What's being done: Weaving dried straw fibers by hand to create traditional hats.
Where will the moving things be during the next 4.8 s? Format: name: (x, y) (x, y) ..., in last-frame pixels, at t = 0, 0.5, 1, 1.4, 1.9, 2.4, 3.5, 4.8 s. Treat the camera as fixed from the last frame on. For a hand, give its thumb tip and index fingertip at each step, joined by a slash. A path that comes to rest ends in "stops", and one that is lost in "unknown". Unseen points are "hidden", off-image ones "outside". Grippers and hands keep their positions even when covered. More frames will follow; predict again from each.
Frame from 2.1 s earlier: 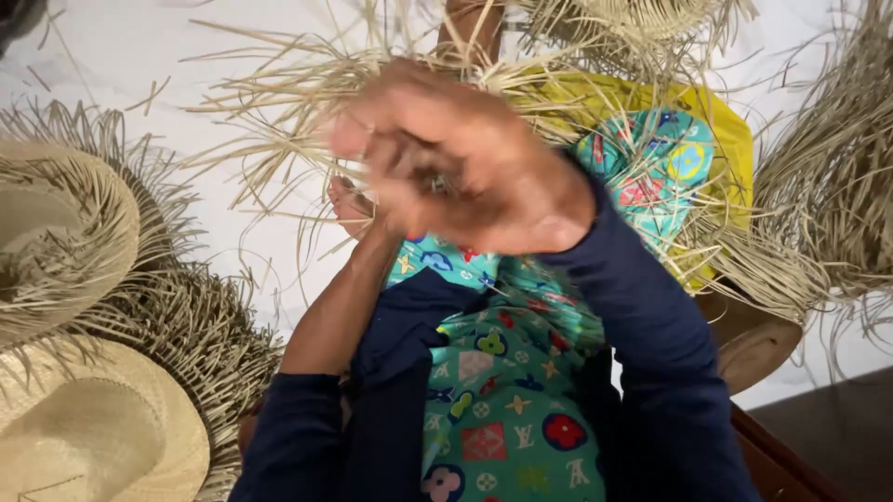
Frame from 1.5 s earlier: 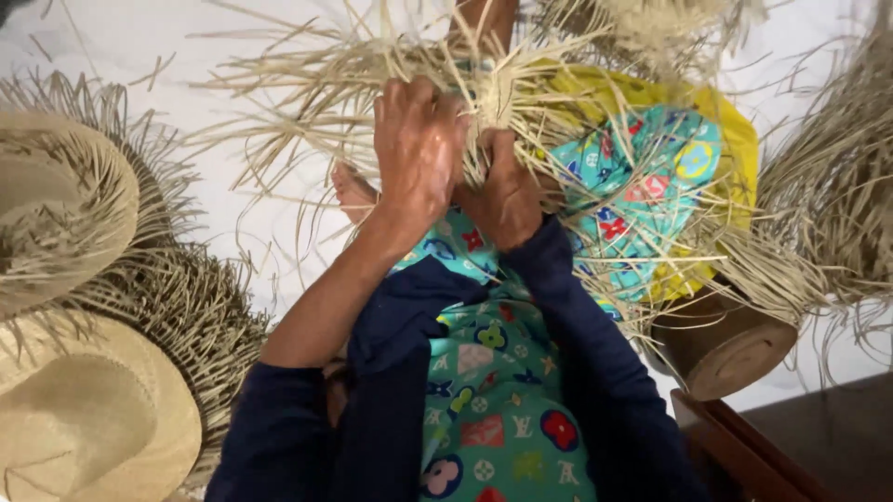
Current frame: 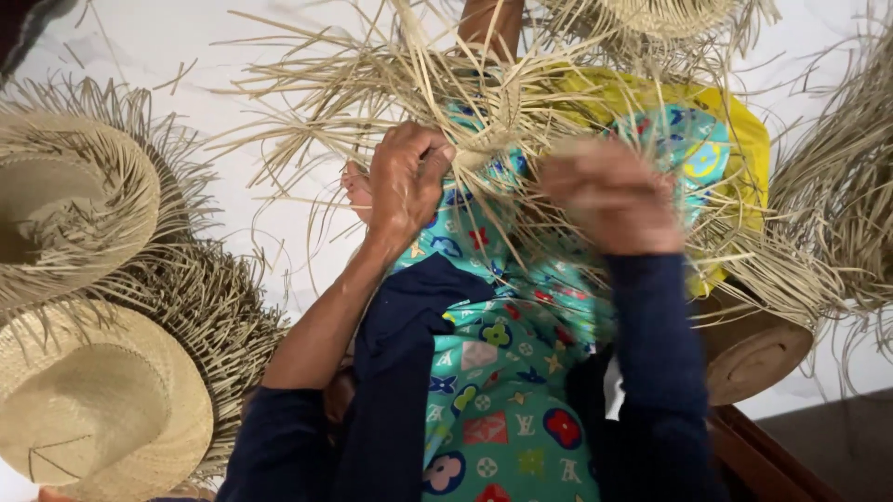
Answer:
partly woven straw hat crown with long loose fibers: (488, 123) (487, 117) (487, 128) (492, 122) (489, 127) (489, 135) (497, 131) (481, 139)
left hand: (449, 150)/(448, 159) (440, 147)/(435, 157) (446, 149)/(440, 154) (451, 153)/(454, 159) (447, 153)/(447, 158) (450, 158)/(450, 160) (466, 145)/(468, 145) (463, 156)/(470, 152)
right hand: (600, 174)/(587, 150) outside unknown

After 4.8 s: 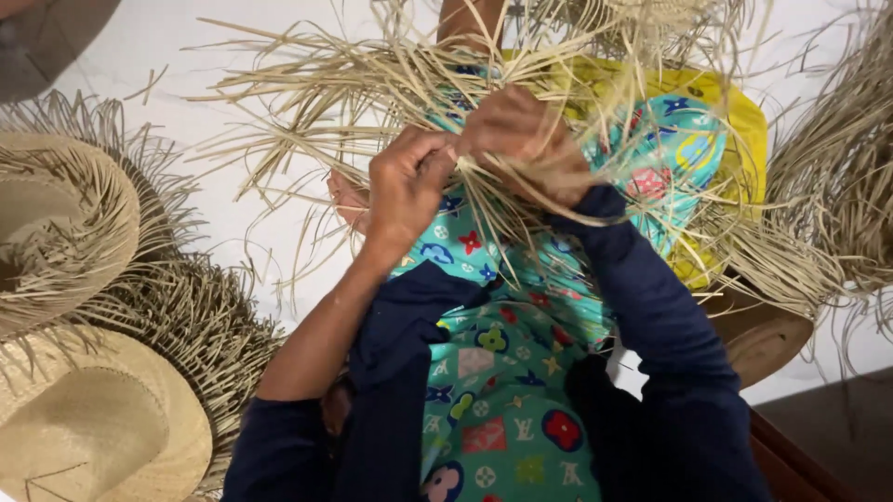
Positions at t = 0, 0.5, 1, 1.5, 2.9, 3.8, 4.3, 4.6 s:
right hand: (479, 167)/(460, 154) (463, 156)/(453, 145) (460, 151)/(459, 138) (458, 166)/(469, 155) (465, 181)/(474, 146) (468, 164)/(472, 146) (473, 165)/(475, 121) (462, 184)/(465, 151)

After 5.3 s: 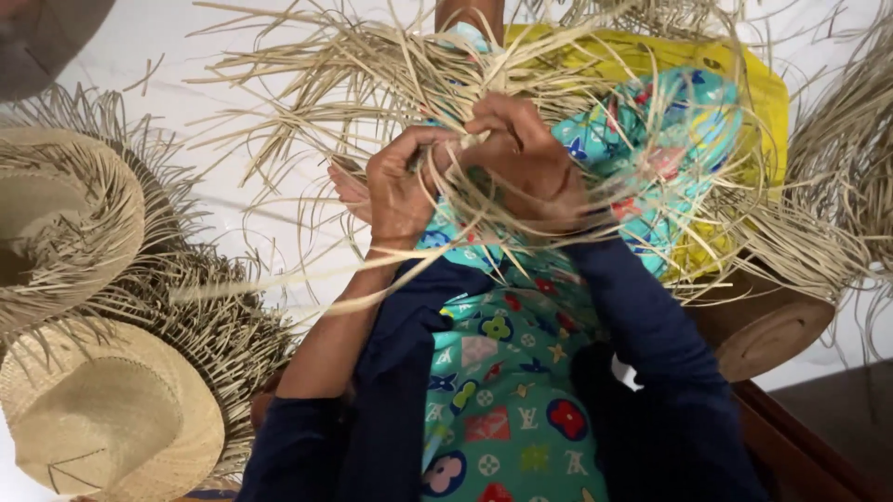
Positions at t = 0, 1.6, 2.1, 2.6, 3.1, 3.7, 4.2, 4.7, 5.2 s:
partly woven straw hat crown with long loose fibers: (472, 106) (469, 109) (471, 108) (470, 103) (467, 106) (466, 106) (476, 111) (463, 115) (446, 112)
left hand: (457, 146)/(457, 143) (463, 158)/(467, 144) (459, 157)/(456, 152) (453, 140)/(457, 146) (462, 148)/(459, 145) (463, 149)/(453, 138) (457, 126)/(449, 119) (285, 16)/outside outside
right hand: (463, 164)/(465, 143) (451, 138)/(454, 120) (476, 142)/(496, 140) (465, 179)/(476, 144) (455, 130)/(451, 135) (457, 142)/(473, 133) (504, 156)/(473, 169) (567, 265)/(520, 237) (705, 289)/(640, 288)

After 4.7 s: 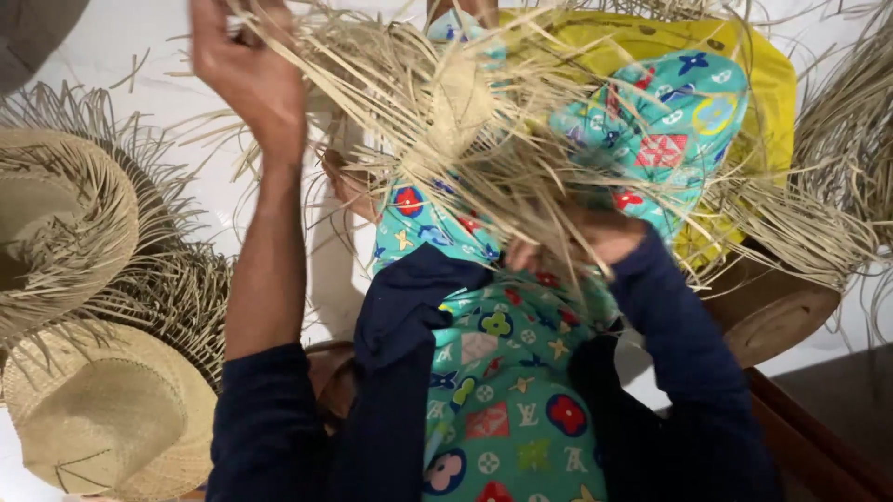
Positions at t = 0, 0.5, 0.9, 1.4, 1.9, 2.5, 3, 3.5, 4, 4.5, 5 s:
partly woven straw hat crown with long loose fibers: (458, 106) (440, 103) (445, 97) (455, 87) (440, 78) (453, 87) (451, 85) (448, 102) (458, 106) (469, 104) (450, 106)
left hand: (274, 6)/outside outside (166, 12)/(242, 7) (439, 90)/(437, 86) (437, 97)/(423, 72) (375, 91)/(389, 88) (431, 88)/(418, 78) (401, 123)/(394, 120) (432, 132)/(428, 135) (426, 114)/(425, 114) (422, 128)/(421, 124)
right hand: (565, 258)/(517, 231) (703, 281)/(639, 281) (722, 299)/(715, 290) (487, 166)/(456, 132) (455, 102)/(451, 80) (410, 187)/(401, 161) (430, 156)/(463, 121) (442, 147)/(473, 117) (445, 146)/(451, 163) (762, 203)/(753, 191) (476, 103)/(485, 82)

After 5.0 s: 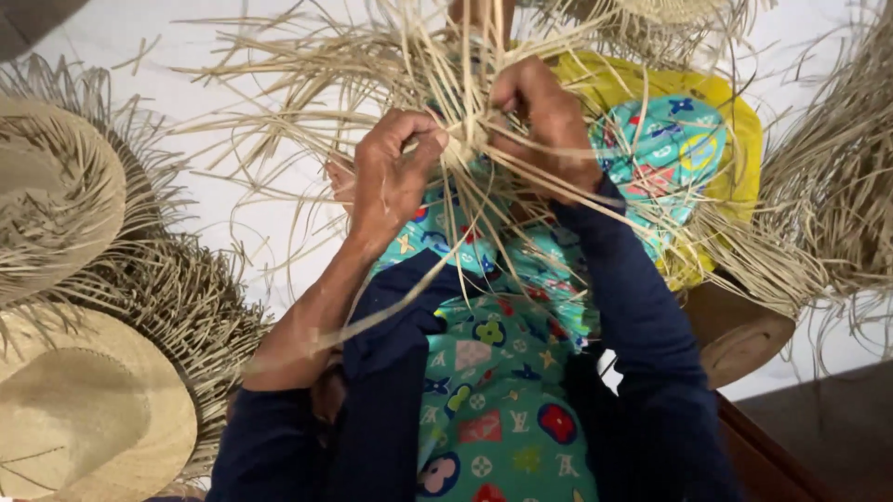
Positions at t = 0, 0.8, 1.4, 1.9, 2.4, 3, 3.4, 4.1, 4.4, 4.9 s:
left hand: (442, 145)/(440, 142) (445, 144)/(451, 144) (451, 156)/(446, 153) (455, 150)/(458, 146) (454, 150)/(460, 135) (453, 163)/(457, 149) (461, 164)/(456, 145) (469, 163)/(481, 140) (452, 161)/(459, 150) (452, 173)/(460, 147)
right hand: (492, 127)/(503, 109) (502, 122)/(489, 115) (488, 154)/(451, 141) (457, 160)/(461, 136) (445, 151)/(439, 128) (462, 148)/(464, 127) (463, 144)/(484, 118) (480, 156)/(479, 119) (474, 139)/(475, 116) (467, 129)/(473, 94)

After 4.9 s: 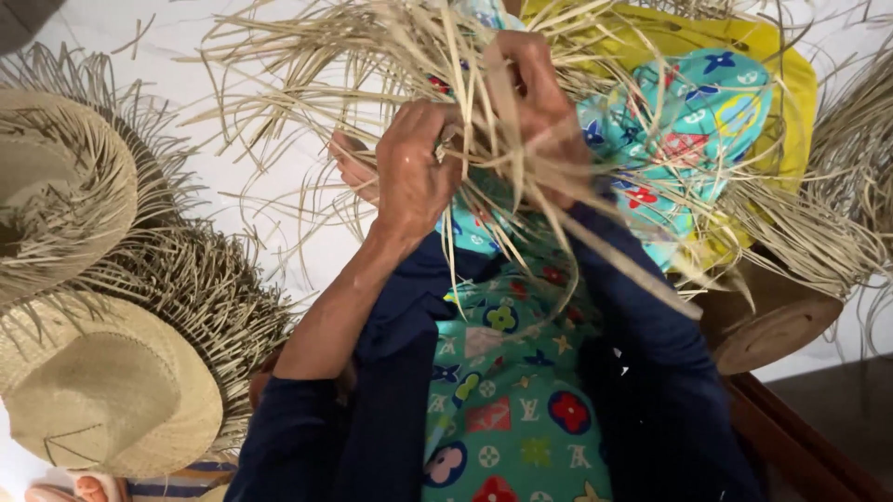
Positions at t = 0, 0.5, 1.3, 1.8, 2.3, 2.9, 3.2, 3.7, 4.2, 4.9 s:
partly woven straw hat crown with long loose fibers: (472, 100) (475, 95) (479, 86) (482, 80) (477, 87) (472, 74) (477, 80) (486, 78) (482, 102) (474, 97)
left hand: (457, 151)/(465, 122) (475, 141)/(469, 111) (463, 134)/(463, 127) (470, 128)/(457, 132) (471, 138)/(466, 110) (452, 113)/(452, 105) (442, 106)/(438, 104) (475, 104)/(459, 126) (307, 8)/(315, 38) (455, 118)/(453, 115)
right hand: (472, 101)/(478, 61) (476, 140)/(489, 105) (486, 149)/(486, 112) (470, 144)/(463, 120) (461, 114)/(474, 91) (513, 123)/(529, 123) (538, 183)/(525, 182) (536, 333)/(528, 246) (494, 189)/(485, 141) (475, 212)/(472, 155)

